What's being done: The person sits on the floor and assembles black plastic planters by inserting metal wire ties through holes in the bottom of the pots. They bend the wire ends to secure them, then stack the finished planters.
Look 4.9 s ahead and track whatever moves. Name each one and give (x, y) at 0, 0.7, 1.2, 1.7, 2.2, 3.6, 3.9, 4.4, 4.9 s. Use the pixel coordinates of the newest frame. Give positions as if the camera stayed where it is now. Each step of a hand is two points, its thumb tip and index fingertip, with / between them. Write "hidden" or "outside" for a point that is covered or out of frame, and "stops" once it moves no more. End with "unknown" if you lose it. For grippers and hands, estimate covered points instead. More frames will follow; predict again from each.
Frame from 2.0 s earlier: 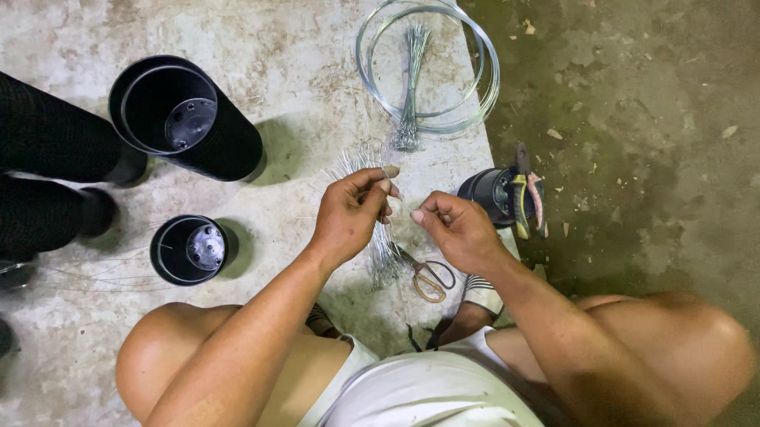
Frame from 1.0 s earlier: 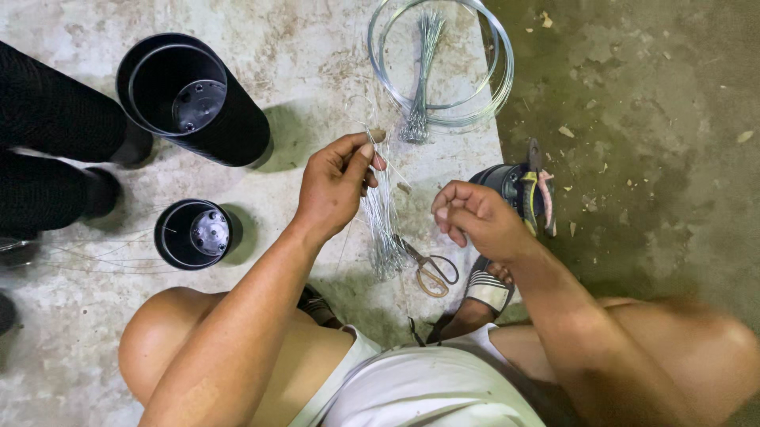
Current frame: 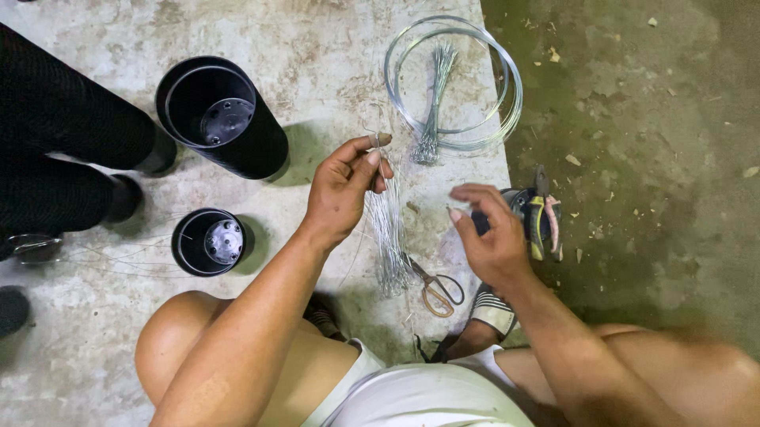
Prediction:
black plastic pot: (207, 103) (207, 103) (207, 103) (211, 104) (205, 104) (472, 268) (451, 251) (443, 238) (442, 235)
hooked wire hanger: (378, 172) (360, 153) (379, 197) (481, 94) (504, 109) (539, 105) (554, 113) (475, 134) (461, 146)
left hand: (377, 157)/(389, 141) (360, 140)/(374, 134) (351, 131)/(363, 115) (259, 132)/(254, 128) (252, 124)/(249, 129) (431, 255)/(436, 249) (435, 245)/(439, 235) (429, 227)/(436, 212) (432, 232)/(439, 215)
right hand: (455, 218)/(451, 203) (447, 223)/(448, 200) (432, 268)/(425, 266) (460, 235)/(452, 228) (456, 237)/(449, 230) (500, 189)/(499, 173) (501, 185)/(506, 169) (458, 219)/(461, 202) (456, 220)/(458, 204)

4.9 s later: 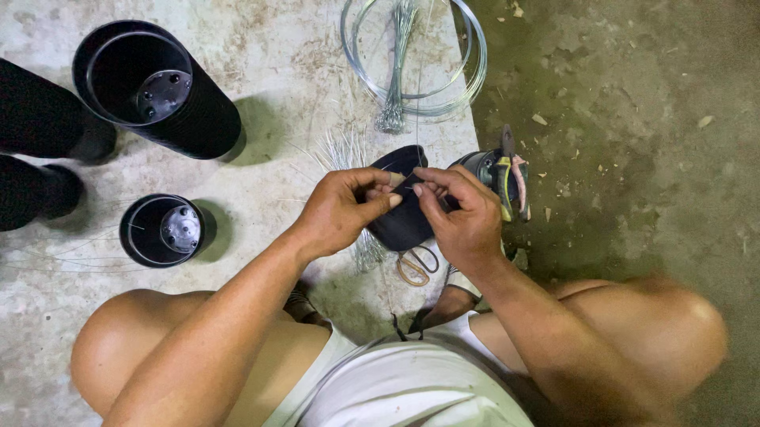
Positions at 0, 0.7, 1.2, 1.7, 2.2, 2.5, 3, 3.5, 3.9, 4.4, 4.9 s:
black plastic pot: (403, 204) (396, 210) (387, 231) (387, 209) (394, 229) (389, 219) (380, 195) (379, 203) (386, 237) (381, 246) (384, 241)
hooked wire hanger: (418, 107) (375, 137) (395, 146) (426, 150) (406, 147) (418, 150) (412, 146) (408, 152) (411, 148) (417, 152) (421, 151)
left hand: (396, 202)/(402, 184) (398, 203)/(402, 184) (406, 205)/(404, 198) (406, 224)/(402, 216) (405, 206)/(396, 195) (408, 210)/(402, 191) (403, 199)/(403, 199) (403, 198)/(399, 197) (403, 199)/(399, 197) (404, 202)/(402, 200) (402, 198)/(401, 193)
right hand: (419, 188)/(419, 170) (406, 202)/(412, 198) (416, 213)/(421, 192) (416, 223)/(422, 219) (416, 219)/(413, 206) (416, 209)/(412, 204) (410, 213)/(412, 211) (405, 219)/(414, 217) (404, 225)/(404, 224) (406, 240)/(400, 234) (405, 236)/(406, 234)

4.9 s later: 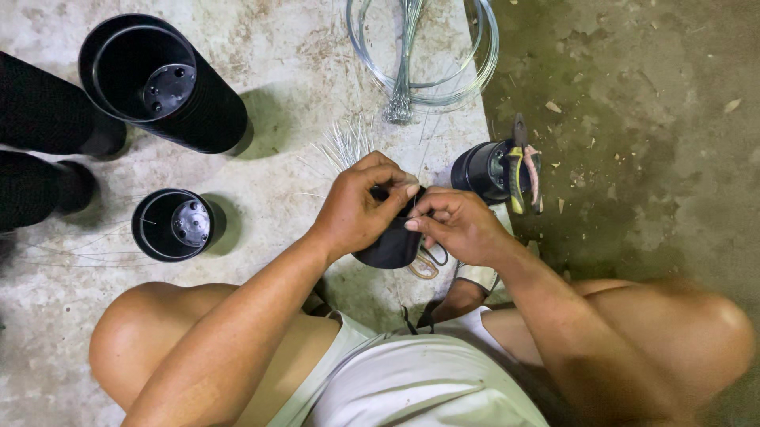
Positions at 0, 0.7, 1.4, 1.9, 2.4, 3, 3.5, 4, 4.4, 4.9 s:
black plastic pot: (389, 231) (393, 243) (428, 218) (403, 194) (410, 207) (408, 221) (403, 213) (397, 183) (403, 184) (406, 216)
hooked wire hanger: (427, 140) (403, 135) (379, 155) (377, 130) (402, 128) (392, 150) (380, 129) (418, 142) stops
left hand: (409, 188)/(407, 184) (386, 171)/(386, 161) (389, 187)/(390, 195) (401, 184)/(403, 186) (401, 190)/(404, 175) (403, 188)/(406, 184) (404, 187)/(400, 191) (408, 210)/(404, 200) (407, 211)/(404, 204) (411, 203)/(399, 185)
right hand: (412, 228)/(413, 225) (441, 240)/(442, 238) (480, 168)/(456, 169) (414, 208)/(411, 206) (433, 181)/(433, 180) (421, 190)/(426, 187) (420, 195)/(422, 181) (413, 213)/(422, 204) (413, 213)/(423, 204) (422, 209)/(417, 194)

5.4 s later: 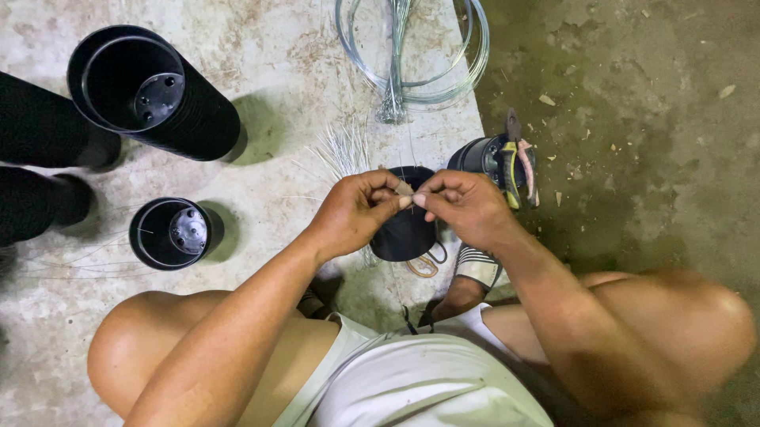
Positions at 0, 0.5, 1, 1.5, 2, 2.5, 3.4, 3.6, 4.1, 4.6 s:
black plastic pot: (403, 218) (397, 215) (390, 217) (391, 231) (391, 191) (393, 187) (367, 172) (375, 188) (419, 153) (406, 159)
hooked wire hanger: (410, 142) (398, 144) (409, 132) (421, 133) (369, 170) (363, 131) (373, 145) (372, 141) (395, 85) (396, 90)
left hand: (406, 206)/(409, 199) (401, 192)/(395, 193) (407, 197)/(402, 192) (407, 200)/(403, 195) (357, 121)/(339, 99) (368, 133)/(367, 132) (377, 158)/(377, 146) (372, 151)/(376, 144) (354, 168)/(337, 136) (360, 176)/(356, 147)
right hand: (420, 201)/(419, 201) (417, 210)/(419, 210) (409, 213)/(416, 208) (412, 228)/(412, 222) (397, 233)/(400, 229) (394, 232)/(400, 232) (416, 206)/(419, 173) (419, 220)/(405, 194) (411, 205)/(413, 200) (399, 216)/(402, 203)

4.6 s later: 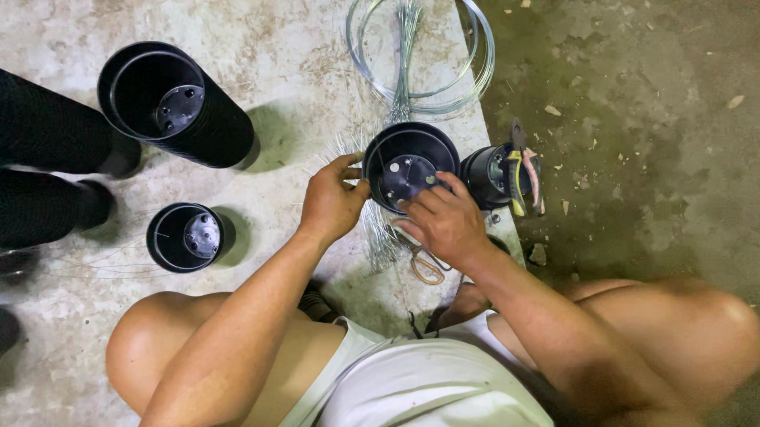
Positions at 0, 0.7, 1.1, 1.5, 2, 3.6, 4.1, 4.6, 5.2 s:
black plastic pot: (411, 167) (403, 180) (396, 180) (378, 177) (323, 190) hidden hidden hidden hidden
hooked wire hanger: (401, 101) (415, 144) (417, 138) (388, 128) (335, 137) hidden hidden hidden hidden
left hand: (366, 183)/(362, 156) (361, 189)/(363, 161) (355, 191)/(353, 164) (340, 190)/(336, 164) (274, 203)/(271, 179) outside (83, 186)/(76, 196) (176, 151)/(148, 129) (327, 177)/(322, 152)
right hand: (403, 222)/(406, 209) (407, 201)/(406, 190) (398, 198)/(402, 192) (375, 197)/(375, 176) (365, 192)/(361, 190) (385, 228)/(384, 228) (415, 235)/(419, 230) (410, 207)/(413, 207) (488, 160)/(498, 157)

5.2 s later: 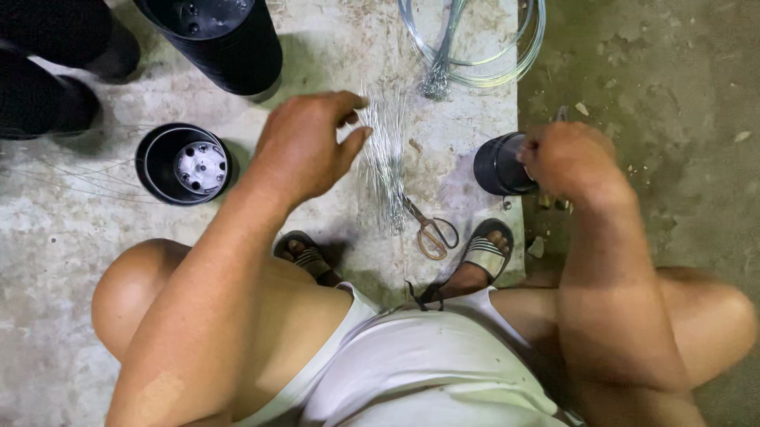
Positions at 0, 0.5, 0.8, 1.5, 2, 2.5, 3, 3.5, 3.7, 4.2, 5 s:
hooked wire hanger: hidden (417, 130) (358, 109) (355, 156) (436, 159) (446, 176) (443, 181) (442, 189) (441, 185) (457, 160) (422, 184)
left hand: (363, 133)/(361, 104) (439, 145)/(448, 139) (349, 84)/(365, 75) (332, 78)/(350, 74) (434, 161)/(443, 161) (448, 183)/(448, 184) (443, 192)/(445, 189) (443, 199)/(443, 199) (437, 190)/(440, 191) (419, 185)/(419, 170) (402, 188)/(401, 190)
right hand: (520, 150)/(528, 149) (450, 186)/(443, 184) (416, 212)/(408, 215) (383, 247)/(383, 247) (450, 175)/(444, 158) (457, 175)/(454, 178) (456, 185)/(455, 185) (455, 193)/(458, 187) (453, 181)/(462, 179) (539, 121)/(539, 119) (434, 190)/(433, 182)

